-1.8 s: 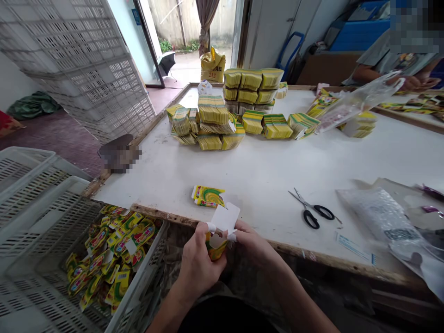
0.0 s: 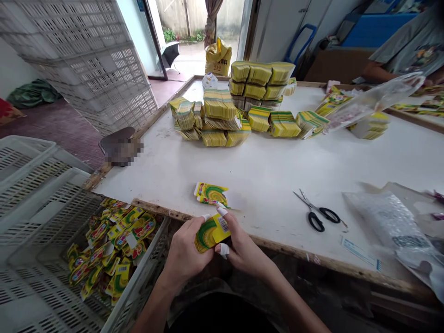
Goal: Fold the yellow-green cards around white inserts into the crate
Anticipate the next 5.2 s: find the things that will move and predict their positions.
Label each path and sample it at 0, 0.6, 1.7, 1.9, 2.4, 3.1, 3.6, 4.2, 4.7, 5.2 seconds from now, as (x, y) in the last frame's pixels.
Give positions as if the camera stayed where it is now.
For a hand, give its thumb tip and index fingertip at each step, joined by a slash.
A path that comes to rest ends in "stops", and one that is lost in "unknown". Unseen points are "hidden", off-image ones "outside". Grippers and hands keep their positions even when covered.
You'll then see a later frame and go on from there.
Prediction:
yellow-green card box: (212, 194) (211, 195) (181, 228) (207, 220) (208, 218) (210, 247) (207, 233) (213, 235) (215, 227) (220, 223)
left hand: (214, 245)/(210, 220) (158, 230)/(175, 216) (163, 230)/(188, 215) (189, 221)/(199, 210) (197, 225)/(199, 219) (221, 280)/(219, 229) (216, 242)/(199, 219) (216, 244)/(200, 217) (208, 231)/(216, 220) (213, 227)/(224, 222)
right hand: (215, 246)/(218, 210) (228, 206)/(222, 194) (190, 261)/(195, 232) (211, 232)/(213, 218) (221, 232)/(218, 232) (218, 246)/(211, 253) (224, 231)/(231, 216) (235, 222)/(228, 234) (221, 228)/(225, 235) (229, 225)/(228, 228)

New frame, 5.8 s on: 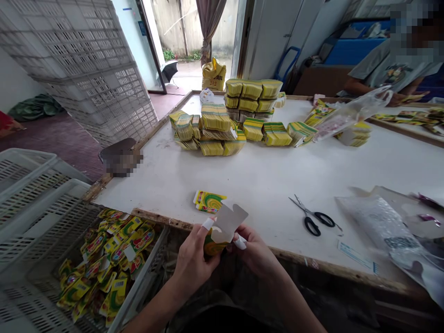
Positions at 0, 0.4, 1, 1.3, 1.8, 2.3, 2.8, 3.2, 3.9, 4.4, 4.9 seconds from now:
yellow-green card box: (220, 235) (217, 249) (216, 243) (213, 243) (212, 239) (213, 239) (115, 244) hidden hidden hidden hidden
yellow-green card box: (210, 202) (210, 202) (210, 202) (210, 202) (210, 202) (210, 202) (210, 203) (208, 204) (186, 231) (202, 224) (200, 232)
left hand: (216, 247)/(211, 222) (214, 256)/(218, 237) (219, 251)/(213, 222) (209, 256)/(209, 231) (209, 253)/(209, 227) (214, 251)/(212, 226) (138, 243)/(114, 235) (188, 235)/(178, 220) (152, 238)/(188, 220) (188, 231)/(192, 227) (180, 229)/(177, 222)
right hand: (233, 233)/(230, 233) (223, 247)/(218, 241) (224, 250)/(211, 226) (227, 245)/(213, 230) (222, 246)/(212, 235) (221, 248)/(218, 218) (227, 213)/(221, 201) (227, 214)/(221, 200) (193, 259)/(197, 236) (211, 239)/(217, 237) (221, 237)/(214, 242)

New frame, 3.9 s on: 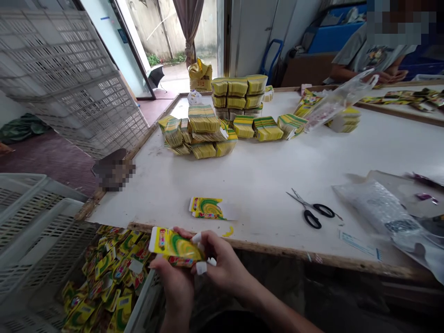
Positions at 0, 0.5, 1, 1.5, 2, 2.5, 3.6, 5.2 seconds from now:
yellow-green card box: (177, 247) (195, 236) (193, 244) (204, 245) (215, 259) (218, 253) (213, 249) hidden
left hand: (145, 258)/(183, 231) (185, 242)/(190, 236) (174, 243)/(173, 234) (218, 254)/(195, 227) (222, 265)/(202, 234) (222, 260)/(211, 238) (210, 258)/(208, 236) unknown
right hand: (192, 272)/(195, 247) (207, 249)/(215, 246) (219, 245)/(212, 251) (222, 247)/(211, 249) (225, 234)/(223, 239) (228, 247)/(220, 241) (227, 249)/(215, 245) (221, 222)/(217, 211)

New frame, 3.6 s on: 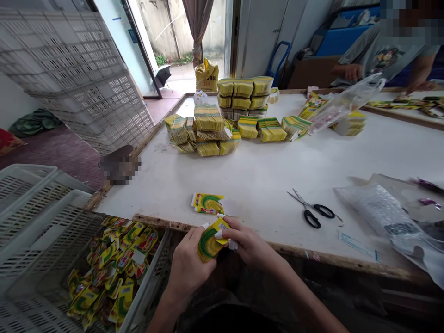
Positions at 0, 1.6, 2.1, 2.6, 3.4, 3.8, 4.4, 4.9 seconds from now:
yellow-green card box: (208, 203) (207, 204) (181, 223) (189, 230) (207, 239) (202, 228) (208, 241) (211, 231)
right hand: (226, 241)/(215, 237) (222, 218)/(217, 207) (201, 241)/(204, 219) (194, 256)/(201, 232) (215, 245)/(206, 249) (218, 236)/(217, 226) (224, 227)/(220, 235) (216, 232)/(210, 223)

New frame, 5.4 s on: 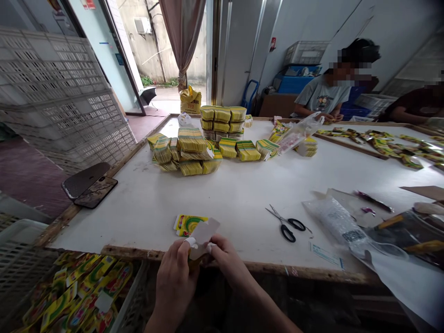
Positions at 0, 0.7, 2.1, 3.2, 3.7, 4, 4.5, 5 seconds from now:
yellow-green card box: (198, 248) (198, 252) (195, 262) hidden hidden hidden hidden hidden
yellow-green card box: (191, 225) (191, 225) (191, 225) (186, 229) (156, 273) (179, 257) (192, 276) (196, 266)
left hand: (195, 255)/(191, 244) (193, 258)/(188, 246) (196, 275)/(188, 248) (143, 266)/(156, 250) (119, 288)/(160, 256) (171, 258)/(171, 254) (206, 288)/(198, 250) (203, 276)/(183, 246)

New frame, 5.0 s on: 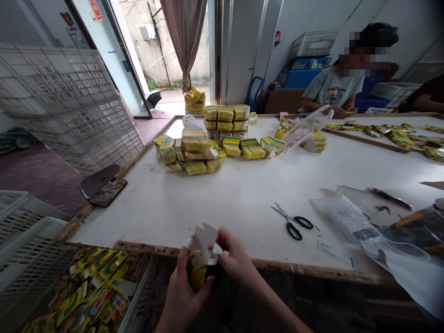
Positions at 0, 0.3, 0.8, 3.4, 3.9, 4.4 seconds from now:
bunch of flat yellow-green cards: hidden hidden hidden (192, 136) (191, 139) (196, 193)
right hand: (209, 246)/(213, 247) (207, 246)/(209, 258) (208, 243)/(204, 240) (177, 135)/(196, 127) (188, 133)/(195, 130) (195, 184)/(191, 171)

